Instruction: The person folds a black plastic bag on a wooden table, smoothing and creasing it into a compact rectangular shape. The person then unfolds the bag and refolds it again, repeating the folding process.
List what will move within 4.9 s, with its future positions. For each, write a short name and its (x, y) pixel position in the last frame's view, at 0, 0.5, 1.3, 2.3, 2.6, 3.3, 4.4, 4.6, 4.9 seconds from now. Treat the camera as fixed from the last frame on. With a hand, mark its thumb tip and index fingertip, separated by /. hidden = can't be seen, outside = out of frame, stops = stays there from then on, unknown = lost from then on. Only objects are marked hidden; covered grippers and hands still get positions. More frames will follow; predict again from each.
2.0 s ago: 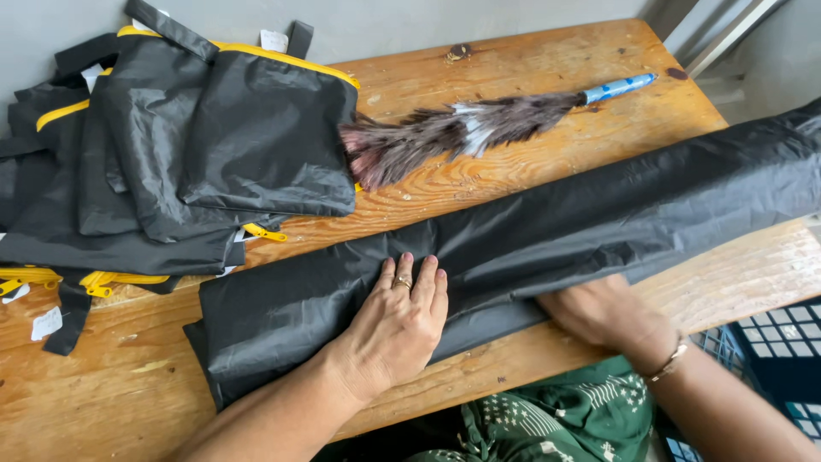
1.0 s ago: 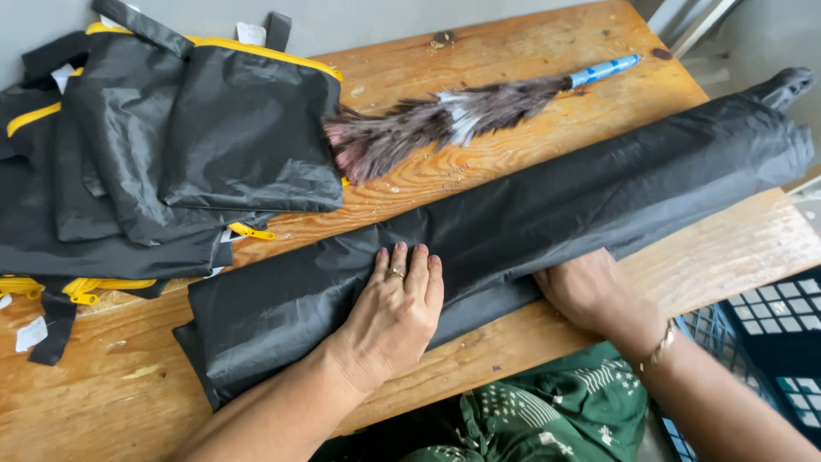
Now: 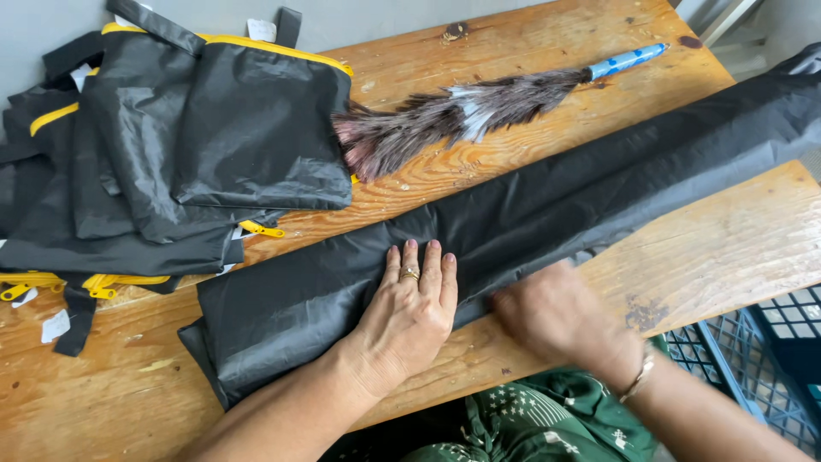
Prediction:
long folded black plastic bag: (520, 228) (518, 223) (516, 225) (518, 220) (529, 220) (539, 237) (546, 245) stops
left hand: (434, 301)/(451, 258) (421, 300)/(443, 257) (430, 296)/(444, 250) (440, 315)/(461, 277) (419, 279)/(427, 264) (413, 268)/(405, 268) (449, 316)/(419, 268) (447, 322)/(414, 273) (491, 383)/(481, 380)
right hand: (483, 286)/(494, 293) (468, 331)/(469, 303) (543, 257)/(549, 260) (424, 292)/(405, 237) (480, 313)/(430, 230) (446, 305)/(419, 263) (456, 307)/(429, 277) (453, 310)/(428, 274) (460, 306)/(427, 275)

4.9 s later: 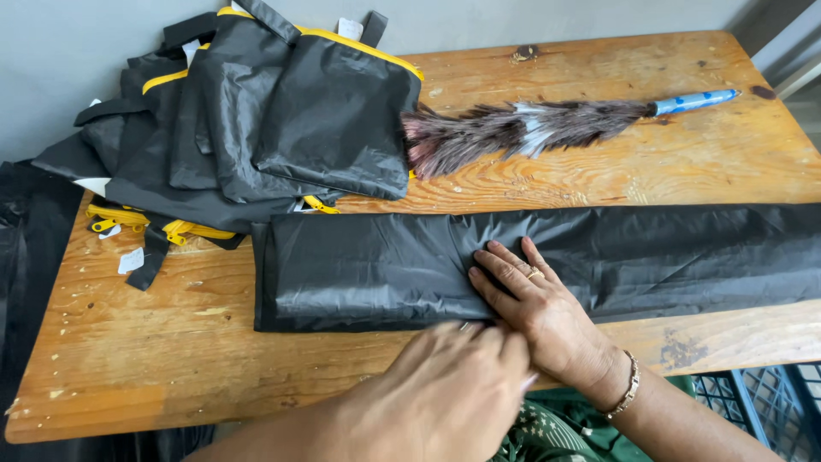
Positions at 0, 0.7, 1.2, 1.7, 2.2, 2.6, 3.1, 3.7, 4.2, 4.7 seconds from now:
long folded black plastic bag: (597, 262) (598, 261) (574, 252) (598, 257) (601, 258) (606, 263) (605, 259) (605, 250) stops
left hand: (526, 376)/(514, 374) (493, 249)/(463, 197) (499, 264)/(464, 198) (461, 258)/(451, 205) (398, 225)/(400, 186) (424, 265)/(424, 207) (475, 329)/(468, 233) (463, 322)/(473, 258) (442, 309)/(472, 258) (460, 287)/(467, 287)
right hand: (498, 307)/(470, 272) (480, 329)/(477, 265) (553, 268)/(584, 210) (488, 281)/(501, 218) (407, 304)/(397, 229) (475, 312)/(489, 244) (500, 328)/(496, 283) (496, 315)/(487, 303) (469, 325)/(478, 270) (469, 321)/(478, 270)

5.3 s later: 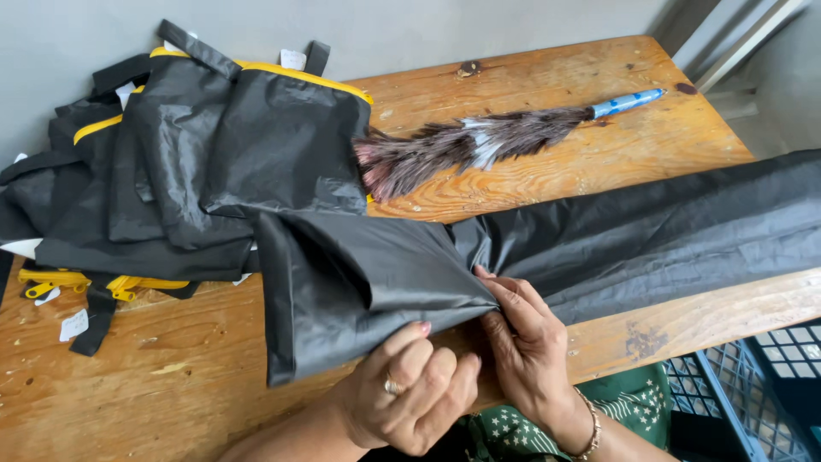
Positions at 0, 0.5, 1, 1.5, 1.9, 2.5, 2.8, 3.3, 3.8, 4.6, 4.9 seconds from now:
long folded black plastic bag: (571, 257) (595, 251) (577, 241) (569, 220) (551, 218) (538, 233) (558, 230) (538, 266) (543, 265) (529, 267) (523, 278)
left hand: (474, 380)/(474, 360) (445, 255)/(423, 224) (448, 144)/(432, 177) (464, 131)/(432, 188) (353, 156)/(389, 173) (335, 174)/(375, 186) (400, 174)/(419, 168) (482, 215)/(482, 218) (484, 292)/(486, 296) (480, 271)/(493, 276) (479, 272)/(512, 269)
right hand: (490, 306)/(478, 275) (502, 293)/(491, 292) (437, 321)/(443, 329) (444, 329)/(450, 285) (394, 407)/(425, 275) (413, 324)/(440, 246) (468, 292)/(471, 234) (464, 358)/(478, 280) (485, 408)/(437, 304) (482, 378)/(437, 338) (433, 429)/(408, 347)

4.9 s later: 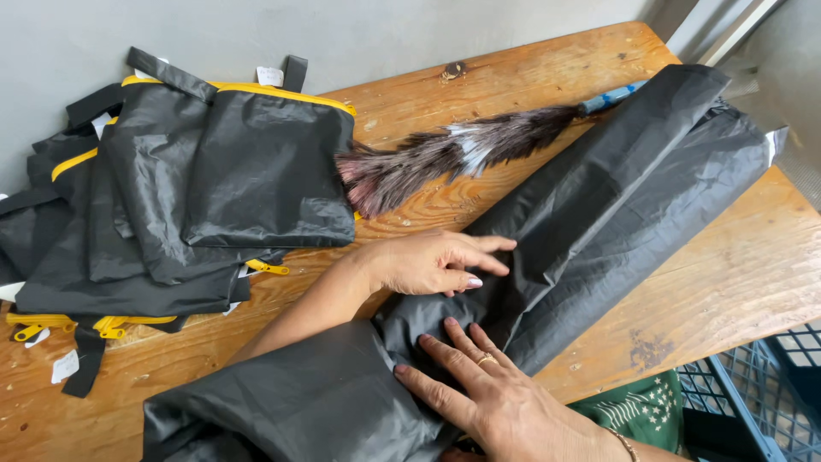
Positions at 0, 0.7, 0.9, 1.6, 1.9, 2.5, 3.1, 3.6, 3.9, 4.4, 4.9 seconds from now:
long folded black plastic bag: (520, 289) (542, 264) (543, 257) (541, 260) (530, 283) (537, 284) (585, 246) (616, 252) (617, 245) (591, 232) (602, 233)
left hand: (475, 284)/(509, 278) (503, 280)/(511, 280) (486, 280)/(500, 291) (481, 271)/(479, 225) (469, 277)/(474, 227) (470, 278)/(479, 239) (397, 151)/(472, 197) (526, 244)/(482, 241) (530, 217)/(475, 212) (508, 210)/(464, 213) (509, 203)/(463, 204)
right hand: (435, 452)/(403, 370) (427, 426)/(412, 332) (513, 340)/(489, 324) (507, 326)/(514, 332) (463, 440)/(447, 315) (433, 409)/(434, 360) (490, 351)/(518, 384) (437, 379)/(447, 350) (440, 364)/(448, 328) (473, 386)/(500, 376) (563, 316)/(573, 322)

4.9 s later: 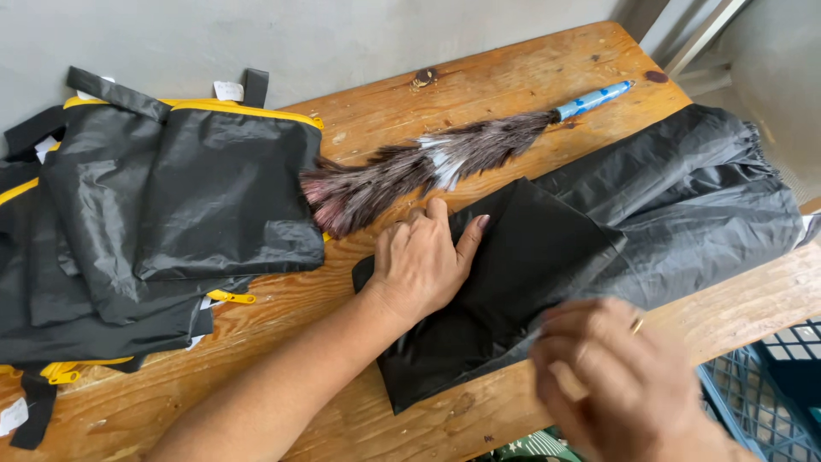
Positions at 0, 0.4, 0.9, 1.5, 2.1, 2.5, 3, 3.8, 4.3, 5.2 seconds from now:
long folded black plastic bag: (577, 250) (563, 237) (560, 244) (505, 285) (496, 290) (493, 288) (497, 289) stops
left hand: (482, 221)/(436, 222) (462, 215)/(434, 222) (467, 219)/(432, 222) (460, 217)/(432, 232) (476, 224)/(450, 252) (491, 247)/(472, 257) (505, 261)/(473, 242) (512, 275)/(511, 236) (520, 290)/(524, 273) (474, 215)/(480, 240)
right hand: (533, 355)/(544, 359) (464, 307)/(487, 230) (498, 261)/(520, 204) (549, 292)/(540, 278) (543, 308)/(492, 301) (527, 270)/(508, 292) (555, 256)/(557, 279) (514, 345)/(504, 291) (546, 286)/(552, 282) (527, 350)/(523, 343)

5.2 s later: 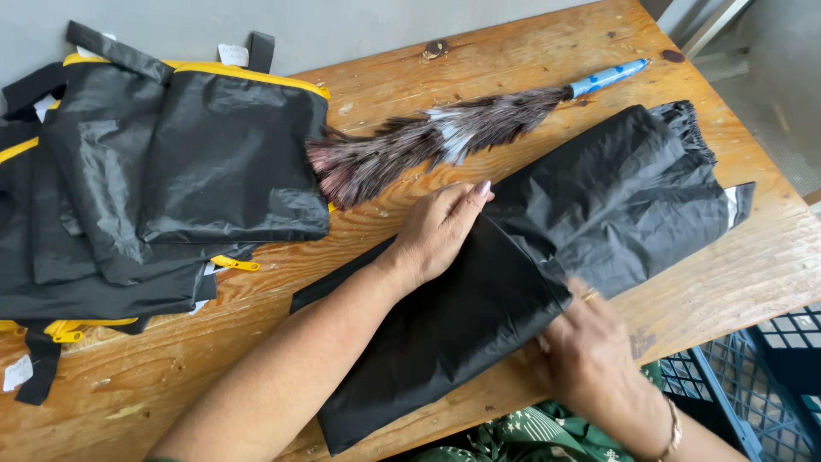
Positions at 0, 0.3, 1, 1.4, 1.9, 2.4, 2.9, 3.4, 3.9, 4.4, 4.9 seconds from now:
long folded black plastic bag: (507, 263) (511, 259) (503, 260) (506, 248) (512, 255) (514, 261) (524, 264) (524, 257) (515, 258) (513, 255) (516, 263)
left hand: (485, 185)/(489, 213) (487, 185)/(491, 209) (504, 203)/(501, 213) (503, 197)/(481, 202) (508, 209)/(487, 208) (515, 219)/(484, 204) (519, 223)/(482, 207) (518, 216)/(480, 200) (479, 202)/(455, 217) (424, 217)/(395, 231) (491, 210)/(453, 203)
right hand: (533, 322)/(529, 314) (468, 401)/(485, 390) (463, 408)/(471, 396) (484, 309)/(491, 303) (552, 258)/(563, 255) (543, 268)/(537, 268) (558, 354)/(542, 241) (528, 307)/(518, 268) (522, 301)/(491, 257) (520, 284)/(490, 246) (518, 292)/(548, 278)

